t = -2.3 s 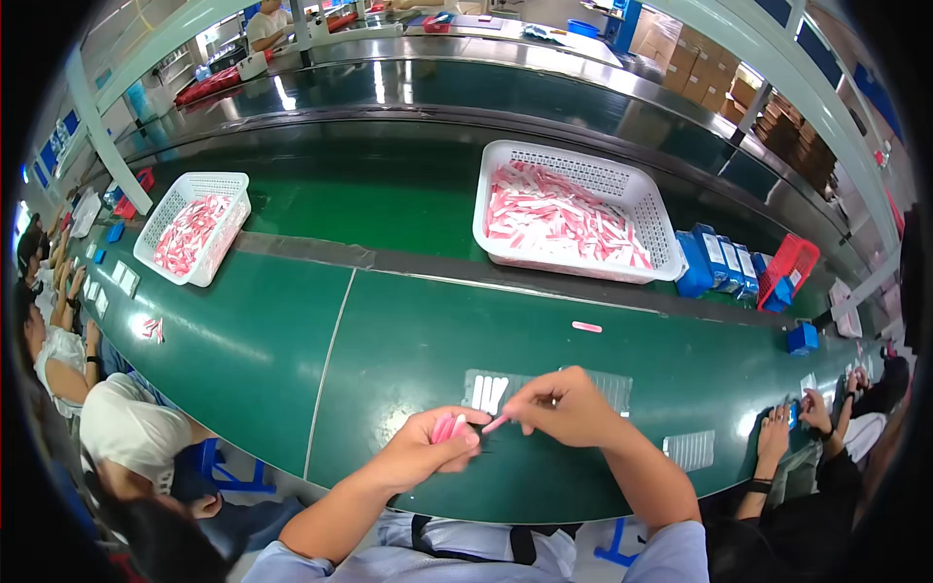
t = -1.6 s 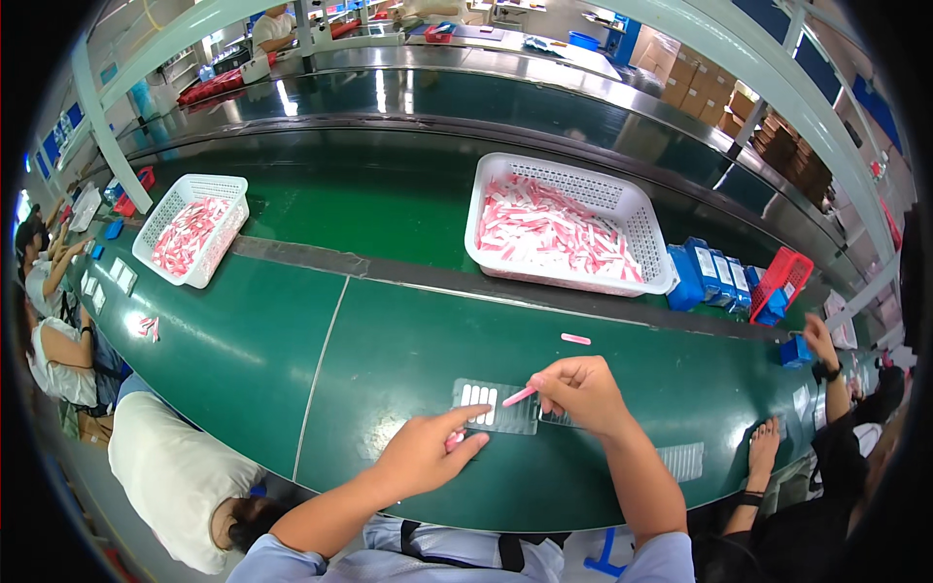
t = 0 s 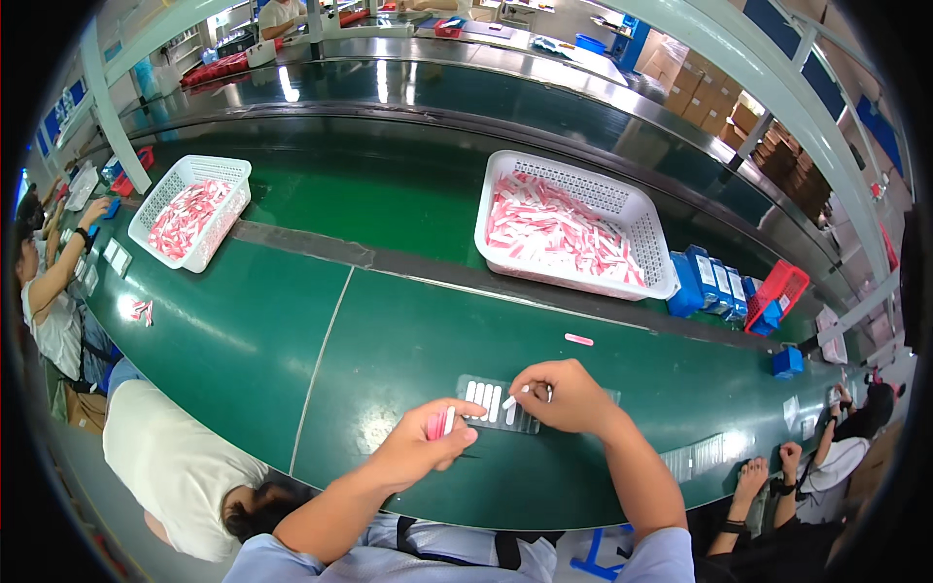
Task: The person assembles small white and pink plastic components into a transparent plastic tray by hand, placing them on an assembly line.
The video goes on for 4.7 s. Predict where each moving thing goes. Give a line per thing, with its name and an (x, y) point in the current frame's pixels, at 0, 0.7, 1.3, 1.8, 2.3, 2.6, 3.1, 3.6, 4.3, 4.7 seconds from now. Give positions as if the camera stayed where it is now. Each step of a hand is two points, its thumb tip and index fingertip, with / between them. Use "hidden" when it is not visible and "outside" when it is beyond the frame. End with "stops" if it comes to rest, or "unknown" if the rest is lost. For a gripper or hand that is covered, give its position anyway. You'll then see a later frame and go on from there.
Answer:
bunch of pink and white strips: (440, 424) (468, 452) (461, 439) (446, 446) (438, 446) (442, 449) (446, 451) (464, 452) (462, 439) (438, 430)
pink and white strip: hidden hidden (528, 391) (531, 403) (547, 392) (529, 398) (521, 407) stops
pink and white strip: hidden hidden hidden hidden hidden hidden hidden hidden (510, 432) (548, 401)
left hand: (474, 433)/(481, 417) (489, 469)/(514, 453) (479, 452)/(494, 442) (462, 460)/(477, 444) (455, 460)/(468, 444) (457, 463)/(473, 447) (462, 465)/(478, 450) (484, 462)/(496, 416) (489, 438)/(501, 438) (463, 426)/(474, 426)
right hand: (518, 394)/(515, 393) (505, 432)/(500, 423) (534, 392)/(528, 396) (528, 409)/(527, 393) (544, 387)/(544, 385) (530, 405)/(533, 402) (527, 412)/(521, 375) (491, 453)/(483, 442) (516, 440)/(516, 424) (557, 396)/(549, 397)

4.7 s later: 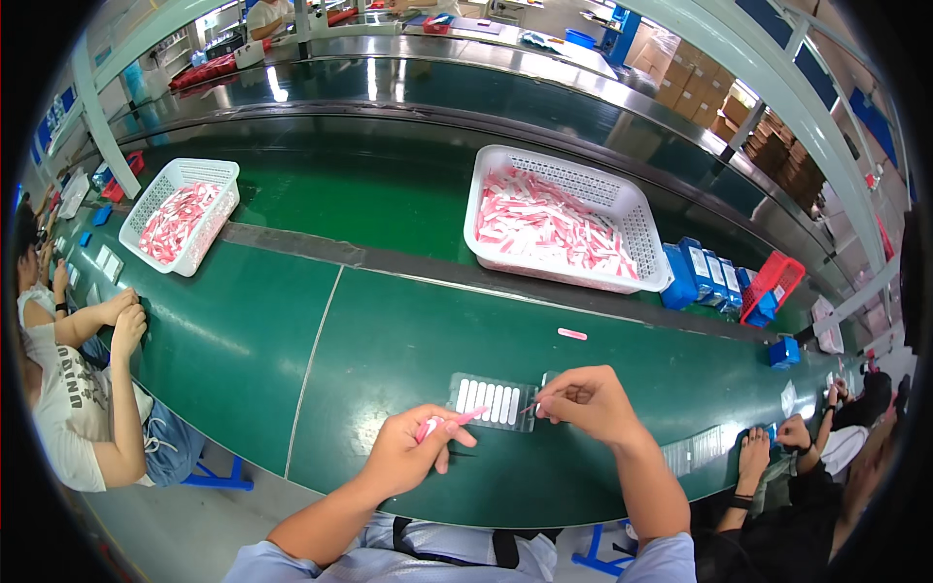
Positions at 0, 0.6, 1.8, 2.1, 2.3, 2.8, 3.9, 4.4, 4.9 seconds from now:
bunch of pink and white strips: (432, 429) (426, 432) (478, 449) (451, 445) (454, 452) (464, 454) (486, 463) (471, 455) (471, 456)
pink and white strip: (541, 396) (522, 405) (522, 405) (522, 405) (522, 405) (522, 405) hidden hidden hidden
pink and white strip: hidden hidden (518, 434) (568, 395) (565, 400) (559, 393) (559, 393) hidden hidden
left hand: (456, 425)/(468, 424) (451, 429)/(461, 427) (504, 452)/(513, 446) (470, 454)/(485, 433) (468, 455)/(485, 437) (481, 459)/(501, 442) (498, 474)/(518, 460) (483, 467)/(501, 452) (481, 467)/(495, 466)
right hand: (550, 391)/(542, 393) (528, 402)/(529, 368) (539, 434)/(535, 428) (584, 391)/(577, 395) (577, 393)/(575, 394) (555, 405)/(560, 376) (578, 393)/(581, 381) (578, 390)/(582, 364) (580, 417)/(577, 395)

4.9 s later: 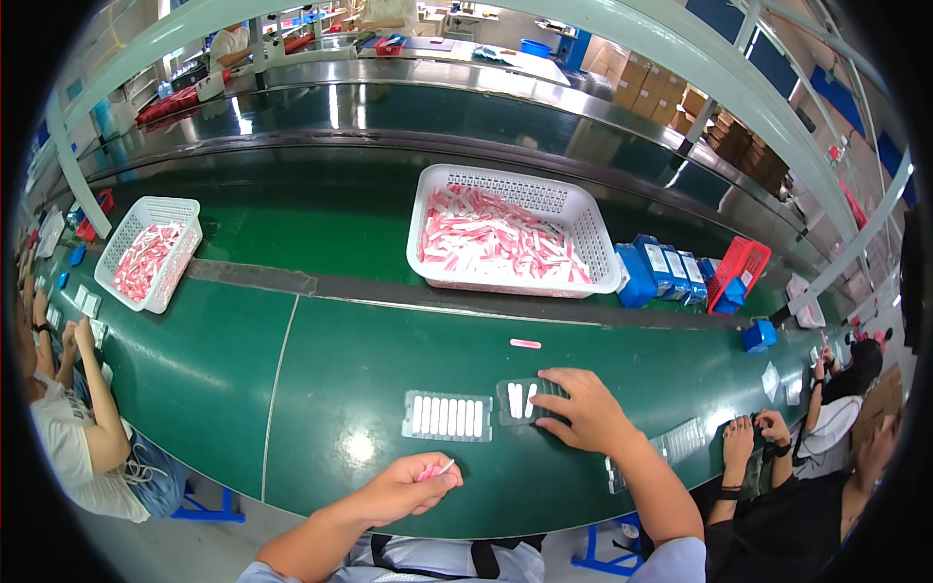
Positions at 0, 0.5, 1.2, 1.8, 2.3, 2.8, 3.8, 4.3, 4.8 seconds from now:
bunch of pink and white strips: (436, 471) (444, 437) (378, 419) (393, 372) (415, 401) (440, 433) (440, 460) stops
clear slotted plastic tray: (448, 417) (448, 417) (440, 419) (439, 379) (599, 387) (601, 382) hidden hidden hidden
clear slotted plastic tray: (536, 402) (527, 414) (527, 410) (510, 457) (466, 477) (491, 450) stops
pink and white strip: hidden hidden hidden hidden hidden hidden (494, 452) (518, 444) (487, 450)
left hand: (446, 481)/(461, 479) (461, 446)/(470, 443) (408, 447)/(400, 409) (422, 414)/(415, 359) (594, 399)/(582, 363) (451, 447)/(476, 425) (455, 470)/(477, 454) (456, 472)/(481, 463) (453, 464)/(479, 459)
right hand: (543, 424)/(537, 403) (526, 444)/(519, 410) (529, 436)/(511, 411) (507, 474)/(496, 435) (468, 493)/(458, 459) (490, 476)/(492, 430) (518, 458)/(515, 448) (537, 438)/(537, 434) (498, 448)/(488, 418)

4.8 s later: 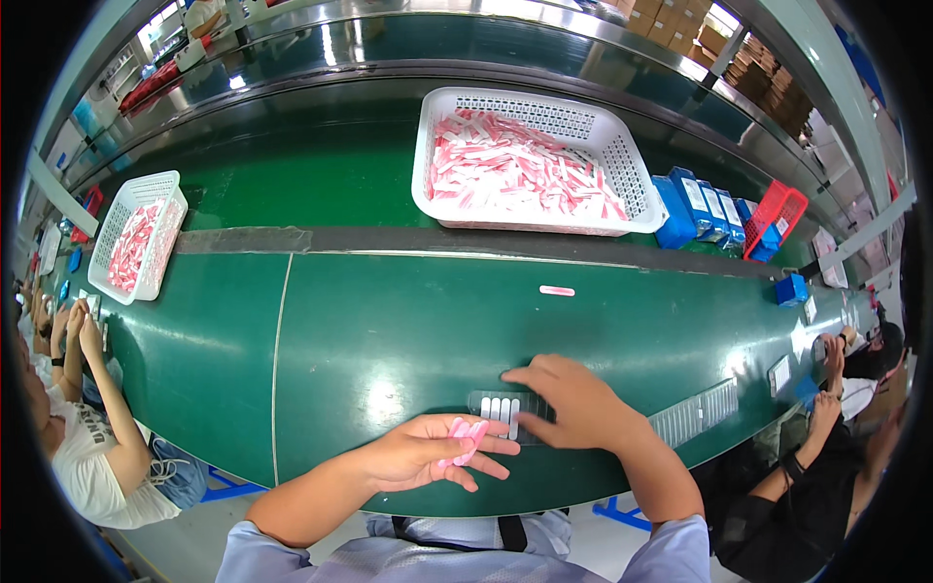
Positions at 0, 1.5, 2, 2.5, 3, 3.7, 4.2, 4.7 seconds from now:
bunch of pink and white strips: (465, 437) (479, 455) (474, 446) (478, 460) (478, 455) (473, 463) (474, 460) hidden
pink and white strip: hidden hidden hidden hidden hidden (587, 387) (552, 414) (552, 414)
left hand: (477, 441)/(506, 428) (486, 467)/(517, 454) (482, 459)/(513, 443) (486, 473)/(516, 467) (482, 472)/(513, 455) (482, 476)/(512, 469) (480, 481)/(515, 456) (507, 477)/(513, 446)
right hand: (526, 415)/(514, 381) (525, 433)/(530, 419) (534, 453)/(545, 423) (570, 418)/(570, 416) (546, 417)/(545, 379) (609, 384)/(606, 388) (554, 415)/(550, 376) (547, 460)/(540, 420)

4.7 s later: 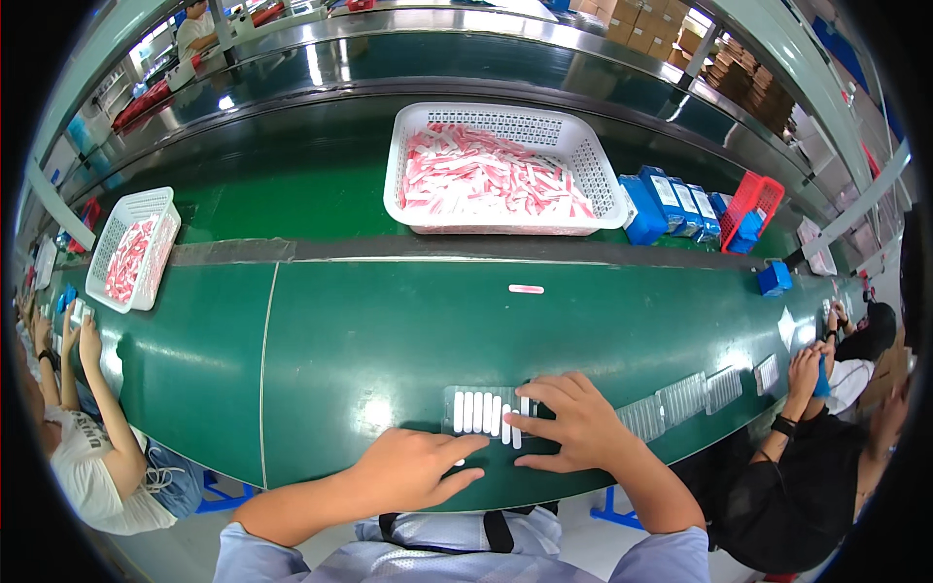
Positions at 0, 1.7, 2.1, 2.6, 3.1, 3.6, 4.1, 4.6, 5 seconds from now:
bunch of pink and white strips: hidden hidden (515, 358) (454, 433) (406, 433) (408, 441) (446, 457) (419, 445) (415, 444)
clear slotted plastic tray: (491, 414) (499, 382) (554, 333) (554, 333) (554, 333) (554, 333) (554, 333) hidden hidden
clear slotted plastic tray: (636, 423) (610, 429) (545, 425) (506, 425) stops
clear slotted plastic tray: (682, 398) (677, 400) (626, 412) (594, 414) stops
pink and white strip: hidden hidden hidden hidden (500, 407) (475, 423) stops
left hand: (482, 470)/(487, 440) (476, 415)/(463, 357) (543, 381)/(545, 342) (465, 446)/(492, 425) (429, 444)/(447, 419) (422, 450)/(443, 423) (456, 466)/(479, 434) (437, 454)/(459, 432) (430, 457)/(455, 432)
right hand: (523, 455)/(513, 415) (620, 447)/(644, 394) (552, 444)/(589, 394) (516, 440)/(522, 396) (524, 409)/(525, 406) (488, 453)/(494, 441) (474, 458)/(467, 438) (515, 425)/(510, 417) (521, 413)/(517, 412)

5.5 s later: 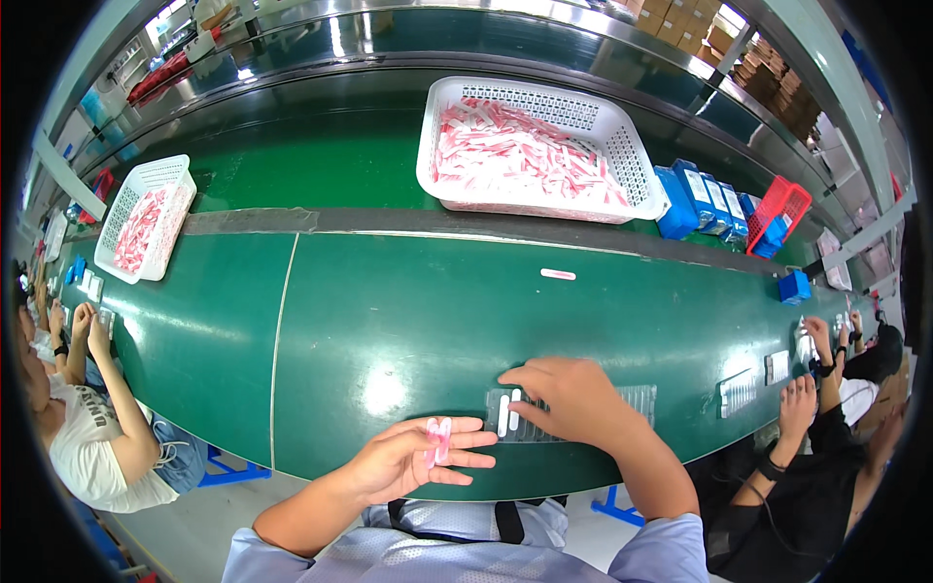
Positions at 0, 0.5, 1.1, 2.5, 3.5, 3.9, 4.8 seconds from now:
bunch of pink and white strips: (439, 439) (475, 449) (466, 437) (485, 456) (496, 457) (488, 452) (469, 439)
pink and white strip: hidden (486, 438) (526, 413) stops
pink and white strip: hidden hidden hidden hidden (523, 448) (549, 410) (551, 413)
left hand: (443, 439)/(479, 424) (482, 452)/(515, 437) (479, 441)/(509, 432) (500, 460)/(532, 457) (512, 463)/(535, 462) (498, 448)/(526, 417) (496, 455)/(519, 425)
right hand: (519, 409)/(517, 389) (502, 440)/(503, 426) (531, 459)/(533, 426) (570, 419)/(569, 417) (526, 458)/(525, 443) (553, 442)/(562, 422) (543, 464)/(555, 430)

